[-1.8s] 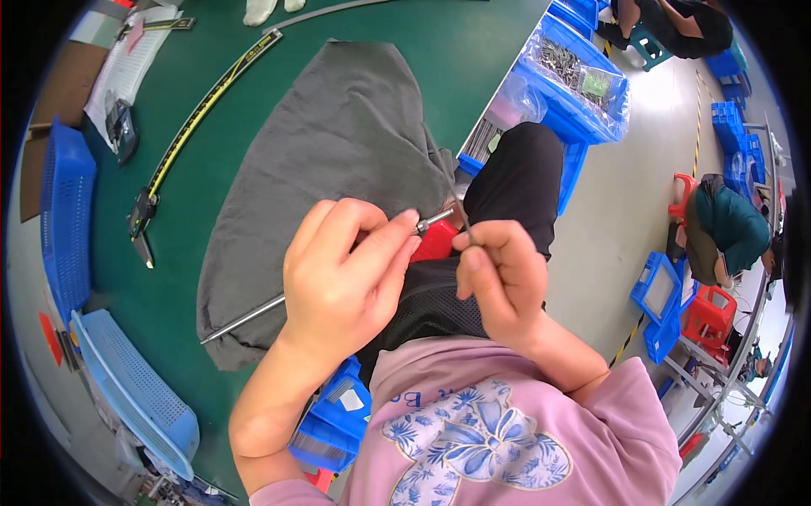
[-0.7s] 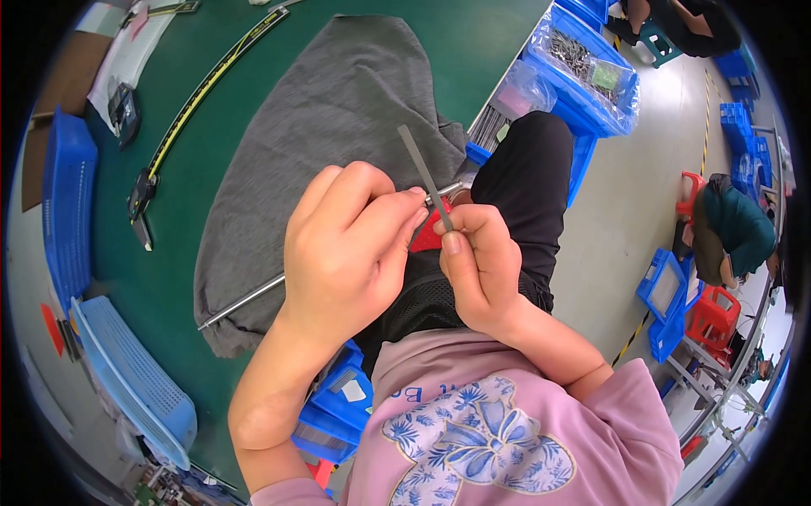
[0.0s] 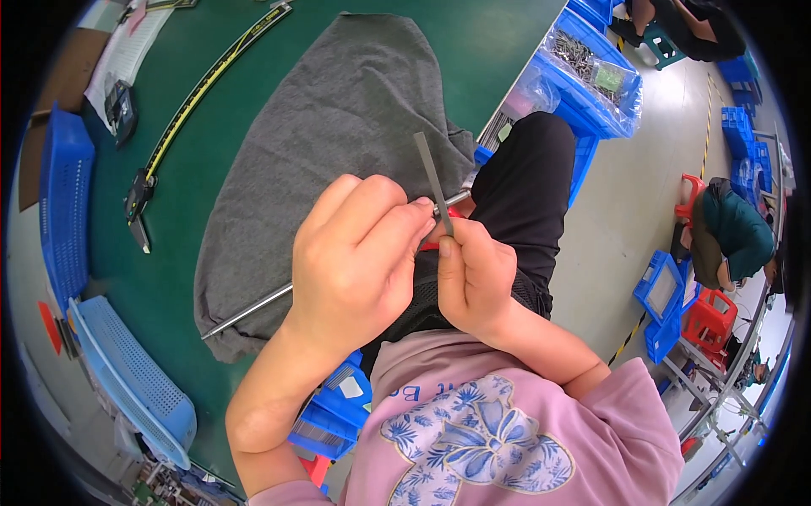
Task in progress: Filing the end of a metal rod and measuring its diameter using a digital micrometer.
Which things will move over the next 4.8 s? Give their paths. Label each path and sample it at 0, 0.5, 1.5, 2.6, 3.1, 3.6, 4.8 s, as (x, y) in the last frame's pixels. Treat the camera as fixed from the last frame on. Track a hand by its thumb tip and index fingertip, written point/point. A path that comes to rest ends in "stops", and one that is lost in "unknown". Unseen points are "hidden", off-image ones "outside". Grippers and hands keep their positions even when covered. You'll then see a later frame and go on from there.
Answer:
flat gray hand file: (433, 182) (436, 194) (434, 189) (437, 187) (438, 190) (440, 200) (487, 144)
right hand: (438, 239)/(437, 225) (443, 247)/(437, 230) (443, 243)/(440, 230) (443, 238)/(438, 227) (441, 243)/(437, 226) (441, 243)/(439, 228) (472, 217)/(477, 189)

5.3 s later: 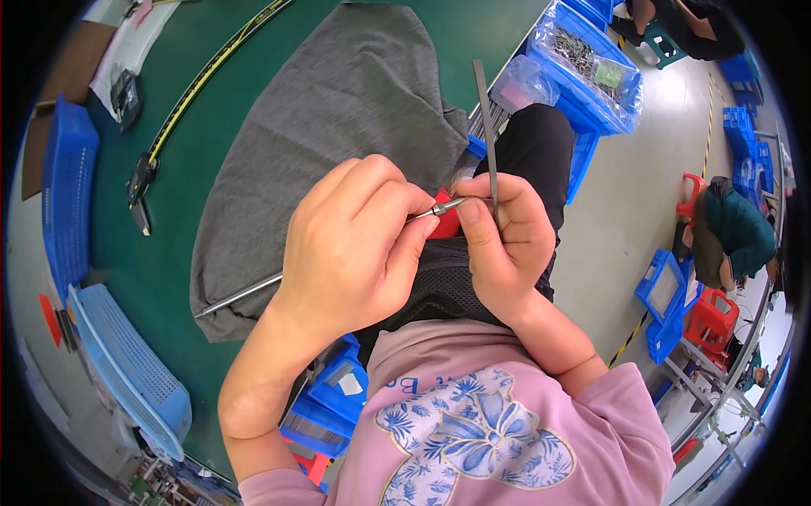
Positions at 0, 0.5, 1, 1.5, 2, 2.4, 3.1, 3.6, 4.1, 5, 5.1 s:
long metal rod with collar: (279, 278) (275, 287) (271, 308) (249, 339) (245, 360) (243, 376) (238, 384) (234, 387) (234, 386) (238, 378) (252, 359)
flat gray hand file: (489, 137) (509, 144) (542, 186) (551, 172) (547, 166) (545, 172) (542, 172) (529, 162) (522, 161) (528, 162) (519, 147)
left hand: (420, 219)/(416, 211) (414, 232)/(418, 223) (435, 269)/(428, 258) (425, 286)/(430, 276) (413, 295)/(423, 282) (408, 303)/(419, 299) (418, 315)/(419, 313) (417, 309)/(420, 298) (415, 306)/(422, 293) (422, 304)/(430, 289) (434, 284)/(439, 266)
right hand: (462, 203)/(466, 183) (468, 220)/(472, 199) (480, 260)/(489, 235) (486, 265)/(493, 239) (489, 270)/(491, 246) (490, 280)/(489, 254) (485, 287)/(483, 251) (486, 280)/(481, 247) (482, 272)/(476, 250) (489, 270)/(480, 249) (495, 248)/(481, 234)

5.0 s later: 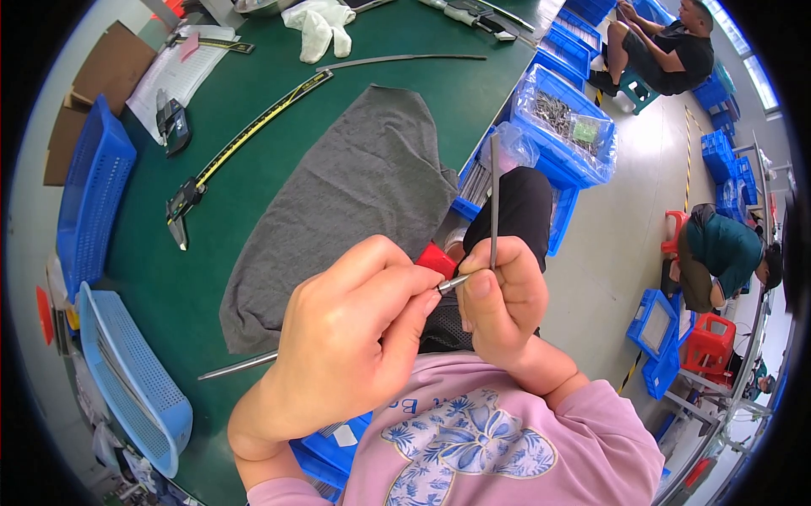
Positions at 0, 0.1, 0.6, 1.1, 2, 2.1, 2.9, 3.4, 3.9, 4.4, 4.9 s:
long metal rod with collar: (272, 357) (285, 345) (310, 309) (315, 308) (324, 308) (323, 308) (324, 309) (325, 310) (325, 310) (310, 320) (287, 363)
flat gray hand file: (494, 200) (488, 191) (465, 167) (432, 225) (431, 225) (428, 220) (431, 224) (436, 232) (478, 222) (462, 166) (442, 161)
left hand: (425, 299)/(430, 285) (433, 289)/(436, 273) (416, 254)/(416, 243) (413, 254)/(417, 241) (421, 246)/(418, 252) (421, 246)/(417, 251) unknown
right hand: (472, 277)/(464, 263) (475, 262)/(465, 254) (473, 224)/(462, 224) (459, 270)/(450, 269) (455, 267)/(449, 260) (455, 267)/(449, 260) (458, 270)/(452, 263) (459, 270)/(454, 266) (494, 271)/(484, 265) (455, 232)/(455, 226) (428, 231)/(446, 225)

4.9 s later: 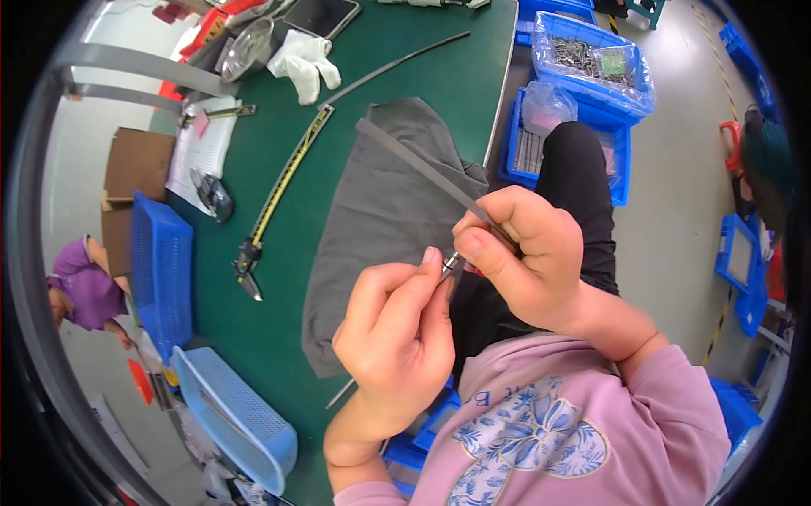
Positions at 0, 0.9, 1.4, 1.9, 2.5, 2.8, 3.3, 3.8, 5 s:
long metal rod with collar: (347, 386) (440, 308) (441, 393) (440, 301) (319, 347) (314, 355) (289, 406) (287, 387) (226, 423)
flat gray hand file: (431, 175) (390, 171) (373, 166) (388, 164) (368, 165) (361, 224) (339, 179) stops
digital micrometer: hidden outside outside outside outside outside (412, 11) (437, 11) (309, 278)
left hand: (443, 279)/(440, 256) (448, 300)/(438, 290) (447, 307)/(430, 295) (448, 298)/(432, 287) (457, 328)/(444, 299) (365, 310)/(386, 291) (333, 357)/(352, 350) (327, 336)/(344, 353) (337, 332)/(334, 326)
right hand: (456, 237)/(474, 225) (435, 241)/(449, 242) (427, 234)/(423, 243) (436, 229)/(438, 239) (433, 215)/(449, 219) (441, 221)/(448, 223) (448, 6)/outside (467, 0)/outside (293, 254)/(285, 289)

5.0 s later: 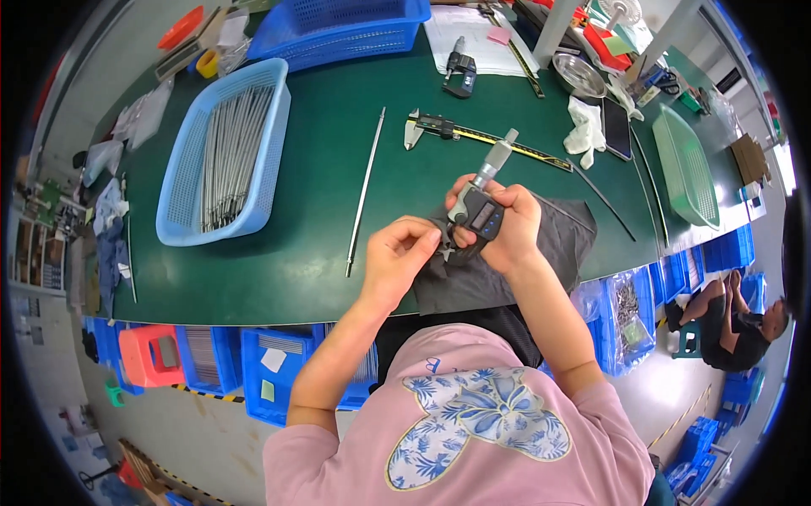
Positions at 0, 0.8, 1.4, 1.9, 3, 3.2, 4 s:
digital micrometer: (478, 202) (488, 215) (475, 212) (474, 213) (499, 204) (504, 209) (486, 222)
left hand: (440, 238)/(438, 233) (437, 245)/(428, 237) (432, 262)/(435, 259) (435, 263)/(437, 251) (472, 253)/(469, 247) (476, 257)/(470, 247) (456, 276)/(449, 264)
right hand: (501, 188)/(460, 184) (515, 200)/(473, 196) (501, 167)/(453, 200) (496, 166)/(454, 203) (522, 158)/(486, 195) (530, 159)/(487, 197) (524, 168)/(471, 216)

